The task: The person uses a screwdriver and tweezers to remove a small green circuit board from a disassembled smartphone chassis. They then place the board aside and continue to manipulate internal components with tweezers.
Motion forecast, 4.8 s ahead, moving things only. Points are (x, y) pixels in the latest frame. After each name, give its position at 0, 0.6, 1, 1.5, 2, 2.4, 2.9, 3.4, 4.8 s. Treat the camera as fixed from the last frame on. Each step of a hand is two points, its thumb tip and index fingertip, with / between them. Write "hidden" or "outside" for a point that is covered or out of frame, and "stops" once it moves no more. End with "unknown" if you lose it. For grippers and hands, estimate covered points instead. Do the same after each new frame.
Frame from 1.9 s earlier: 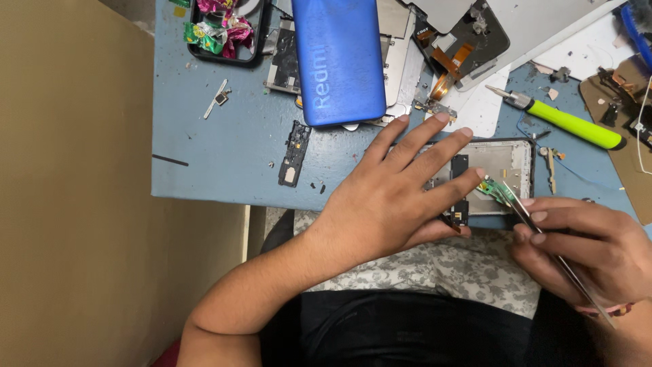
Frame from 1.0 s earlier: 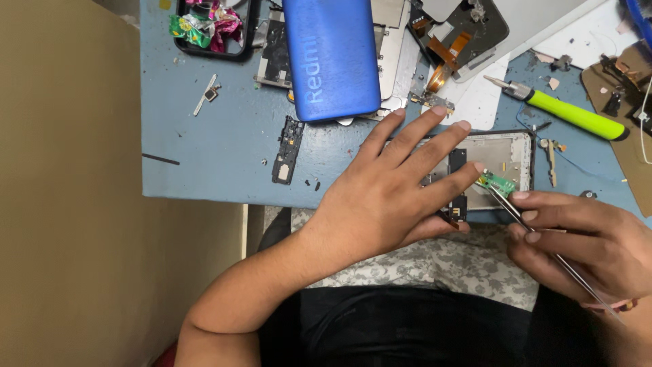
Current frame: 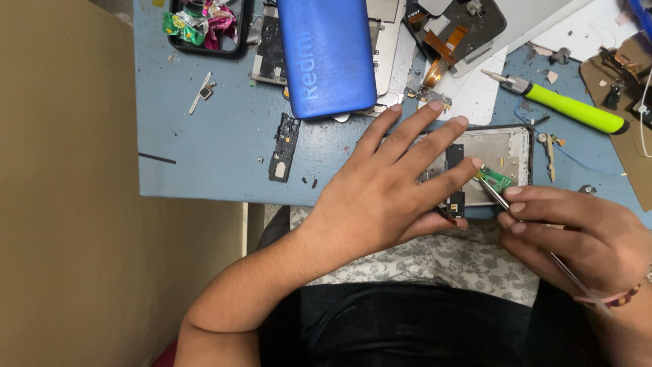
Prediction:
metal tweezers: (545, 248) (529, 245) (530, 240) (539, 248) (535, 244) (539, 246) (536, 244) (536, 243) (528, 239)
right hand: (497, 234)/(521, 225) (493, 228)/(505, 226) (496, 227)/(508, 227) (493, 237)/(521, 228) (491, 236)/(516, 223) (495, 235)/(519, 225) (491, 235)/(513, 225) (492, 235)/(512, 223) (491, 222)/(512, 222)

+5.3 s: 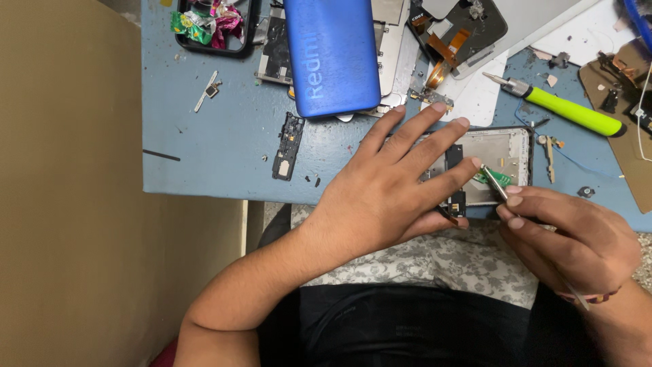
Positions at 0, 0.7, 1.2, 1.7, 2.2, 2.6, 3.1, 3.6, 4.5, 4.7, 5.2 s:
metal tweezers: (534, 239) (546, 238) (559, 229) (562, 243) (553, 242) (551, 241) (550, 239) (556, 243) (572, 231) (569, 231) (557, 240)
right hand: (494, 224)/(518, 218) (506, 226)/(524, 217) (516, 209)/(542, 206) (513, 227)/(544, 223) (505, 230)/(528, 225) (508, 231)/(521, 220) (506, 228)/(526, 222) (509, 225)/(537, 227) (518, 217)/(554, 214) (517, 216)/(550, 213) (513, 229)/(525, 219)

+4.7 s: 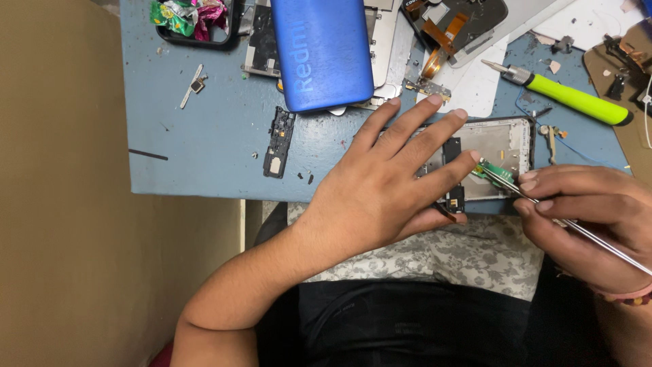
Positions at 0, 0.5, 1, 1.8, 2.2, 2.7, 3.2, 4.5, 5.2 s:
metal tweezers: (568, 222) (556, 231) (541, 230) (547, 226) (552, 208) (526, 189) (520, 188) (538, 157) (556, 170)
small green circuit board: (495, 172) (496, 170) (496, 170) (491, 171) (488, 168) (470, 168) hidden (482, 173) (484, 173)
right hand: (516, 207)/(549, 204) (511, 220)/(524, 210) (501, 224)/(518, 213) (506, 209)/(531, 204) (512, 184)/(515, 166) (479, 178)/(483, 153) (476, 173)/(486, 156) (489, 138)/(505, 128) (520, 181)/(494, 140)

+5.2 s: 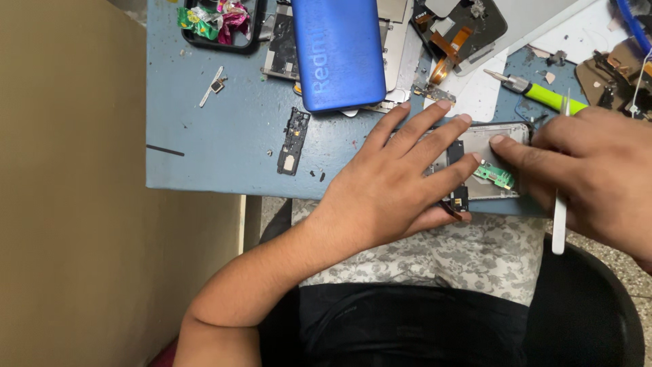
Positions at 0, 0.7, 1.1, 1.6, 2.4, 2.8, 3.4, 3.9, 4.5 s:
metal tweezers: (562, 175) (614, 198) (576, 227) (577, 222) (572, 222) (578, 219) (592, 220) (597, 210) (611, 200)
small green circuit board: (494, 174) (499, 170) (502, 166) (502, 173) (502, 172) (504, 172) (501, 166) (496, 159) (497, 158)
left hand: (468, 223)/(474, 158) (471, 222)/(475, 151) (474, 223)/(484, 154) (473, 225)/(487, 156) (473, 223)/(485, 159) (475, 224)/(487, 157) (477, 226)/(486, 154) (478, 225)/(482, 163) (474, 221)/(478, 164)
right hand: (527, 186)/(502, 145) (614, 198)/(589, 195) (523, 207)/(553, 210) (524, 202)/(554, 201) (516, 196)/(546, 202) (523, 196)/(558, 203) (534, 191)/(566, 194) (533, 188)/(568, 190) (562, 177)/(595, 174)

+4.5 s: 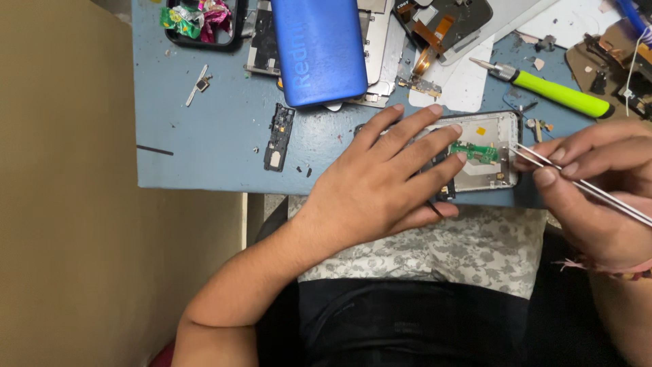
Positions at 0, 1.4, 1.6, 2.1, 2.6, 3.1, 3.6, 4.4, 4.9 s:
metal tweezers: (593, 191) (643, 268) hidden hidden hidden (598, 209) (564, 183) (555, 193) (557, 195)
small green circuit board: (476, 152) (475, 168) (475, 165) (472, 164) (469, 156) (480, 154) stops
left hand: (456, 217)/(456, 158) (448, 215)/(454, 168) (446, 213)/(457, 167) (450, 217)/(454, 166) (447, 213)/(451, 161) stops
right hand: (545, 169)/(576, 165) (581, 249)/(584, 241) (489, 256)/(472, 239) (463, 132)/(456, 106) (443, 244)/(446, 235) (533, 210)/(569, 205) (503, 173)/(536, 179) (496, 175)/(532, 190) (495, 177)/(532, 193)

